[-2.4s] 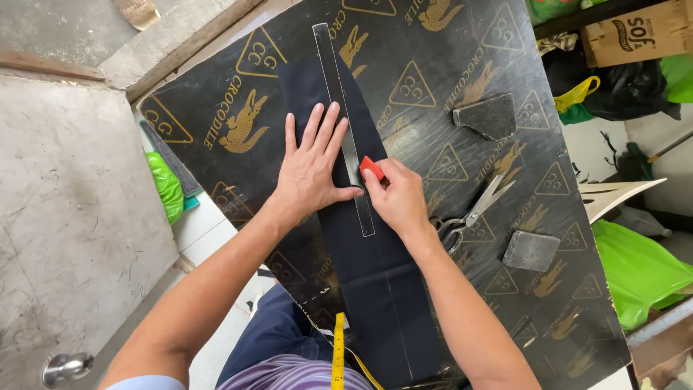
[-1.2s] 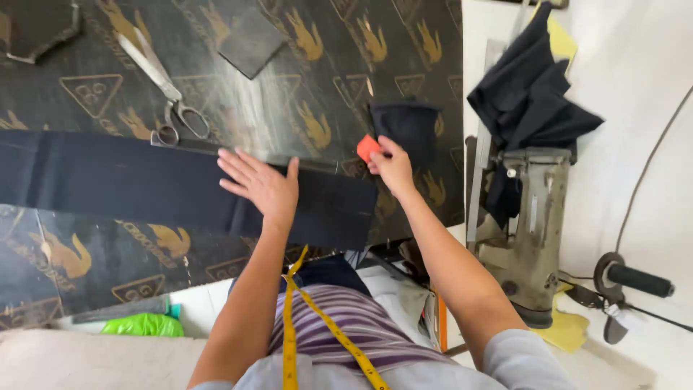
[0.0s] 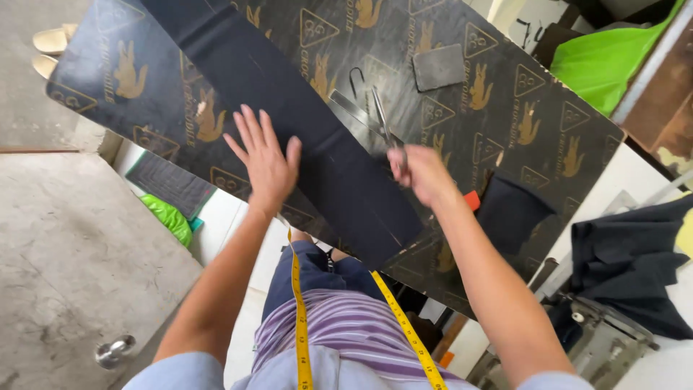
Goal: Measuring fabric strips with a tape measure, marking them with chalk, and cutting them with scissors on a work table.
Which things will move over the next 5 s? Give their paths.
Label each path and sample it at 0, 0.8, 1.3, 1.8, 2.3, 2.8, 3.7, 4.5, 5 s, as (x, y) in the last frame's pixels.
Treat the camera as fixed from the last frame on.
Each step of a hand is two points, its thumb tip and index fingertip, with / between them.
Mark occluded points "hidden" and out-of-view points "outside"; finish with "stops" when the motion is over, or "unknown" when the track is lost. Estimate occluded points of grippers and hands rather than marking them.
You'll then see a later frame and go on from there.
metal tailor's scissors: (387, 132) (428, 277) (421, 265) (422, 266) (412, 255) (400, 241) (380, 214) (354, 184) (341, 170)
long navy fabric strip: (276, 108) (276, 108) (276, 108) (276, 108) (276, 108) (276, 108) (315, 141) (314, 141) (310, 137)
left hand: (298, 140)/(264, 112) (391, 258)/(358, 216) (390, 257)/(359, 215) (390, 257)/(359, 215) (390, 258)/(359, 214) (389, 257)/(358, 214) (358, 218)/(327, 181) (343, 208)/(310, 161) (341, 207)/(309, 160)
right hand: (390, 151)/(393, 164) (428, 305)/(441, 310) (421, 295)/(432, 293) (422, 295)/(439, 297) (409, 284)/(426, 287) (395, 270)/(413, 273) (376, 242)/(394, 246) (345, 212)/(368, 216) (328, 197)/(353, 203)

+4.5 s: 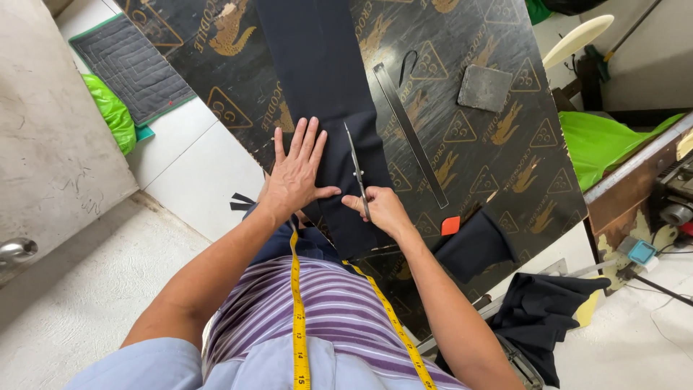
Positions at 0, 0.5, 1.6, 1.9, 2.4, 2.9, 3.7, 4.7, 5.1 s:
metal tailor's scissors: (358, 173) (352, 155) (340, 109) (334, 86) (327, 61) (319, 29) (310, 4) outside outside
long navy fabric strip: (327, 108) (322, 98) (309, 70) (305, 61) (303, 53) (296, 42) (294, 49) stops
left hand: (339, 194)/(326, 133) (338, 192)/(325, 131) (315, 104)/(291, 31) (314, 103)/(291, 29) (311, 103)/(289, 28) (293, 24)/outside stops
right hand: (342, 199)/(361, 211) (333, 180)/(353, 194) (322, 134)/(343, 151) (313, 110)/(335, 131) (304, 82)/(328, 106) (294, 51)/(322, 78) (282, 27)/(312, 54) outside outside

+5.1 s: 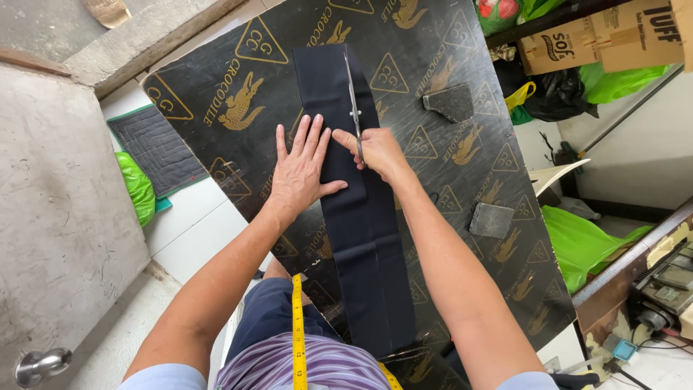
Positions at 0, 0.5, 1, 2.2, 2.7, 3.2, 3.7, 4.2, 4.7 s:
metal tailor's scissors: (355, 114) (355, 93) (463, 289) (465, 302) (465, 302) (465, 302) (467, 298) (457, 290) (446, 321)
long navy fabric strip: (346, 204) (349, 210) (333, 197) hidden (334, 197) (340, 184) (407, 182) (387, 195) (384, 188)
tapered navy fabric offcut: hidden hidden (388, 184) outside outside stops
left hand: (345, 187)/(329, 130) (346, 188)/(331, 130) (336, 167)/(323, 134) unknown
right hand: (334, 134)/(353, 154) (339, 110)/(357, 131) (439, 300)/(448, 317) outside outside (347, 346)/(348, 343) (446, 318)/(455, 316) (445, 310)/(454, 311) (439, 338)/(439, 335)

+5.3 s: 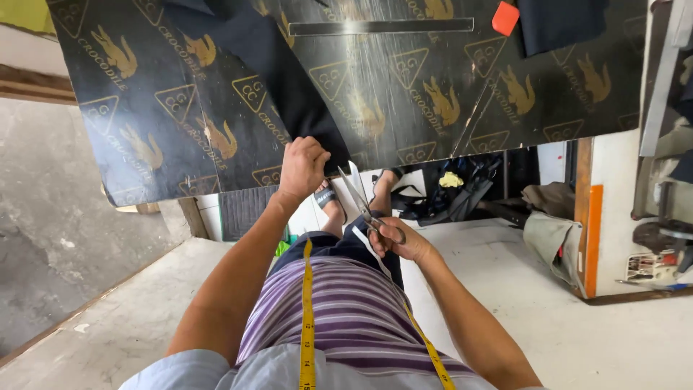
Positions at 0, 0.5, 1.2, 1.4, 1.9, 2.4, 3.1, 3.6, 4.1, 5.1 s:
metal tailor's scissors: (366, 212) (369, 213) (361, 209) (363, 203) (352, 191) (348, 186) (336, 176) (334, 180) (335, 171) (334, 173)
long navy fabric strip: (276, 65) (293, 68) (294, 66) (293, 68) (291, 67) (288, 60) (283, 78) (281, 80) (285, 84) (292, 100)
left hand: (332, 154)/(325, 161) (338, 165)/(325, 162) (336, 161)/(323, 164) (334, 157)/(323, 154) (328, 161)/(315, 133) (324, 146)/(311, 124) (328, 172)/(315, 143) (321, 158)/(307, 129) (319, 161)/(312, 136) (314, 148)/(307, 125)
right hand: (377, 225)/(375, 240) (384, 225)/(377, 238) (376, 223)/(365, 235) (378, 213)/(366, 226) (371, 197)/(363, 214) (359, 193)/(355, 210) (350, 186)/(341, 205) (344, 182)/(336, 201) (340, 181)/(343, 198) (337, 185)/(341, 203)

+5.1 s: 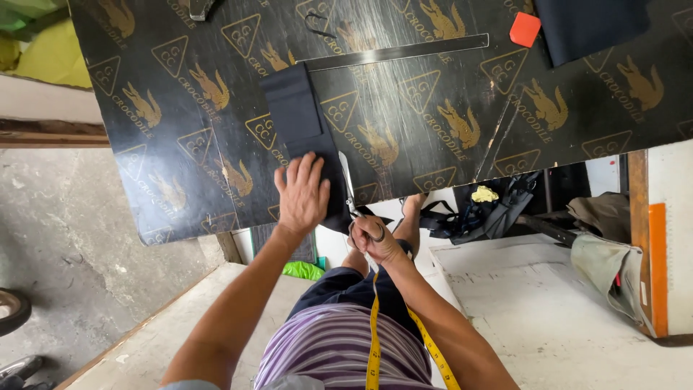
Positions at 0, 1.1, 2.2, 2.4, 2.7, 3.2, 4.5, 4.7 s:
metal tailor's scissors: (351, 204) (351, 207) (353, 197) (353, 200) (352, 199) (354, 193) (446, 108) (449, 113)
long navy fabric strip: (303, 135) (297, 110) (312, 117) (311, 124) (319, 143) (329, 146) (333, 187) (322, 191)
left hand: (328, 181)/(320, 158) (331, 183)/(313, 155) (331, 163)/(317, 134) (332, 171)/(318, 143) (340, 194)/(328, 164) (339, 168)/(331, 138) (339, 157)/(329, 148) (345, 155)/(334, 130)
right hand: (354, 217)/(359, 235) (365, 216)/(352, 234) (370, 204)/(351, 225) (357, 209)/(360, 227) (368, 203)/(355, 224) (371, 203)/(353, 223) (421, 148)/(435, 136) (326, 181)/(334, 160)

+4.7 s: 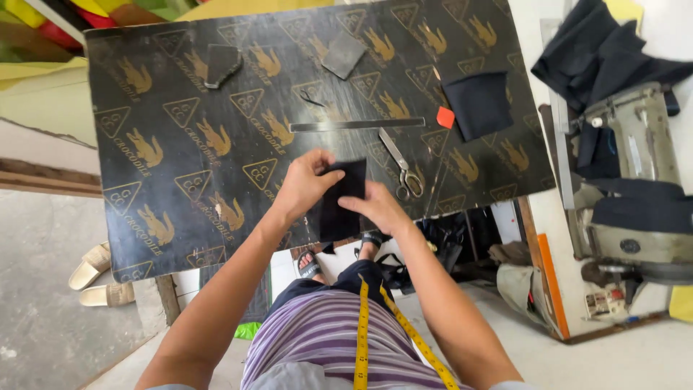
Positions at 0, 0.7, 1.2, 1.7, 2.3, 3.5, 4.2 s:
metal tailor's scissors: (403, 166) (403, 166) (403, 166) (403, 166) (403, 166) (457, 135) (527, 57)
long navy fabric strip: (341, 195) (348, 186) (223, 156) (264, 184) (313, 193) (543, 143) (543, 143)
squarish navy fabric piece: (480, 105) (480, 105) (480, 105) (480, 105) (480, 105) (541, 0) (384, 8)
left hand: (343, 182)/(335, 164) (330, 192)/(318, 152) (89, 85)/(74, 90) (178, 164)/(176, 169) (283, 177)/(249, 158) (502, 9)/(495, 8) (361, 27)/(351, 24)
right hand: (336, 195)/(338, 183) (343, 211)/(344, 202) (357, 235)/(358, 237) (351, 198)/(358, 191) (347, 220)/(353, 221) (425, 187)/(420, 157) (356, 124)/(365, 82)

